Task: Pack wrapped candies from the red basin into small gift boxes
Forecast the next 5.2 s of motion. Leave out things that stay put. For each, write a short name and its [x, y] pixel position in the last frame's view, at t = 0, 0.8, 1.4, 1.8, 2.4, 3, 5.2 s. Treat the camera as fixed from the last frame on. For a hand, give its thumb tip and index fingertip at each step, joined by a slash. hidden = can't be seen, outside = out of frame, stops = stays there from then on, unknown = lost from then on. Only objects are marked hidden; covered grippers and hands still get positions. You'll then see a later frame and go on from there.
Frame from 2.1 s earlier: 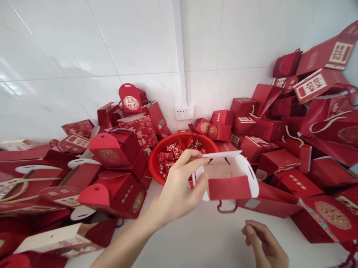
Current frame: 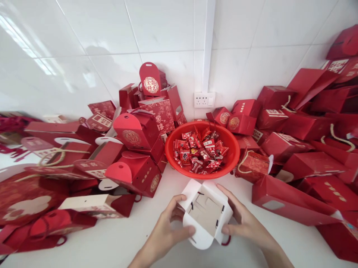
left hand: [194, 227]/[186, 199] [188, 168]/[191, 165] [204, 168]/[214, 151] [202, 164]/[209, 151] [210, 172]/[215, 169] [212, 140]/[210, 146] [212, 174]/[218, 165]
right hand: [224, 228]/[217, 185] [222, 149]/[220, 148] [212, 144]/[211, 141] [212, 144]/[211, 140] [213, 143]/[213, 140] [209, 145]/[207, 143] [218, 134]/[221, 136]

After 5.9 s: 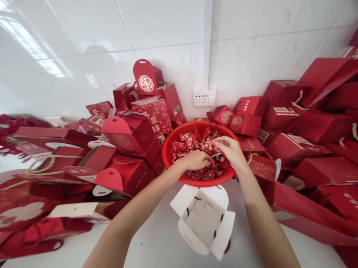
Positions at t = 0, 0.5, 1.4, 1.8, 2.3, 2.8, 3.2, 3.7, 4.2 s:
handful of wrapped candies with a white and red packet: [211, 144] [213, 147] [205, 147] [211, 143] [224, 139] [225, 144] [218, 148] [224, 145] [225, 145]
left hand: [204, 161]/[206, 167] [206, 144]/[210, 142] [198, 143]/[202, 136] [203, 134]/[202, 131] [201, 155]/[202, 153] [194, 147]/[199, 148] [206, 137]/[206, 139] [197, 151]/[201, 147] [195, 138]/[200, 133]
right hand: [212, 142]/[214, 142] [213, 142]/[215, 141] [210, 147]/[214, 147] [209, 145]/[209, 147] [217, 140]/[218, 135] [217, 136]/[218, 138] [209, 143]/[208, 140] [215, 137]/[215, 137] [216, 138]/[219, 128]

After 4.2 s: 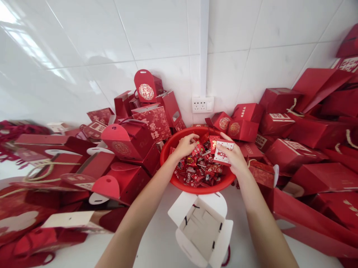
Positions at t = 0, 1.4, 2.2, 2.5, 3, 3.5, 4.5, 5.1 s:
handful of wrapped candies with a white and red packet: [223, 151] [224, 150] [225, 151] [225, 151] [225, 152] [228, 151] [232, 162] [222, 170]
small orange-red candy packet: hidden hidden hidden hidden hidden [192, 152] [190, 176] [202, 230]
left hand: [195, 144]/[199, 139] [201, 173]/[214, 172] [192, 169]/[200, 171] [194, 176]/[200, 172] [195, 172]/[198, 168] [197, 172]/[197, 171] [195, 174]/[195, 173] [202, 186]/[205, 177]
right hand: [215, 144]/[217, 134] [216, 143]/[218, 141] [216, 143]/[218, 141] [215, 144]/[218, 141] [216, 143]/[218, 141] [218, 142]/[221, 140] [216, 156]/[217, 148] [207, 165]/[203, 158]

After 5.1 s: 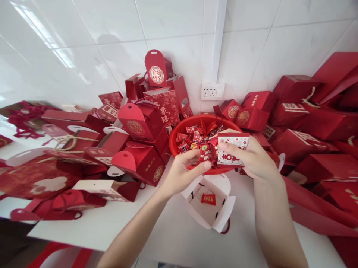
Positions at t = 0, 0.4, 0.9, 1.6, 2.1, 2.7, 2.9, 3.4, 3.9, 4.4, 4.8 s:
small red gift box with white interior and cord handle: [209, 201] [209, 201] [208, 205] [206, 205] [205, 204] [203, 205] [203, 205] [202, 208] [200, 205] stops
handful of wrapped candies with a white and red packet: [232, 150] [243, 148] [222, 167] [211, 168] [203, 204] [201, 205] [202, 206] hidden hidden hidden hidden
red patterned candy packet with green dot: [206, 153] [206, 178] [203, 204] [203, 204] hidden hidden hidden hidden hidden hidden hidden
left hand: [211, 163]/[213, 157] [207, 180]/[208, 183] [190, 191]/[196, 182] [189, 198]/[193, 183] [187, 198]/[192, 184] [185, 201]/[189, 186] [183, 206]/[189, 192] [190, 240]/[205, 217] [198, 214]/[200, 181] [199, 201]/[200, 194] [198, 200]/[197, 182]
right hand: [218, 143]/[214, 138] [226, 139]/[225, 135] [210, 174]/[207, 173] [203, 165]/[206, 166] [204, 188]/[194, 191] [207, 210]/[203, 207] [223, 213]/[217, 193] [211, 206]/[215, 185] [214, 208]/[206, 198] [217, 199]/[219, 207] [231, 219]/[234, 225]

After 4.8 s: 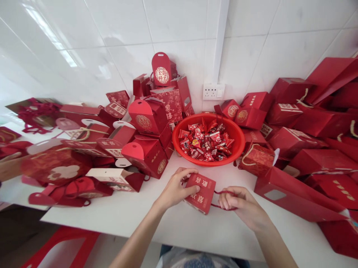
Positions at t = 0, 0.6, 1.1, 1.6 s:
left hand: [199, 188]/[198, 173] [195, 180]/[196, 170] [202, 182]/[207, 169] [197, 180]/[206, 164]
right hand: [228, 199]/[231, 207] [215, 192]/[208, 186] [202, 193]/[196, 182] [195, 196]/[188, 179]

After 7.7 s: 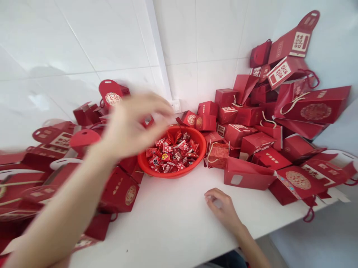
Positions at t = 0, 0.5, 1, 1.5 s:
tall red gift box with oval window: [248, 174] [254, 177] [224, 167] [206, 190]
left hand: [172, 121]/[177, 120] [247, 178]/[255, 158] [210, 173]/[206, 153] [191, 201]/[192, 175]
right hand: [207, 197]/[205, 199] [211, 197]/[208, 201] [216, 195]/[214, 201] [227, 180]/[223, 172]

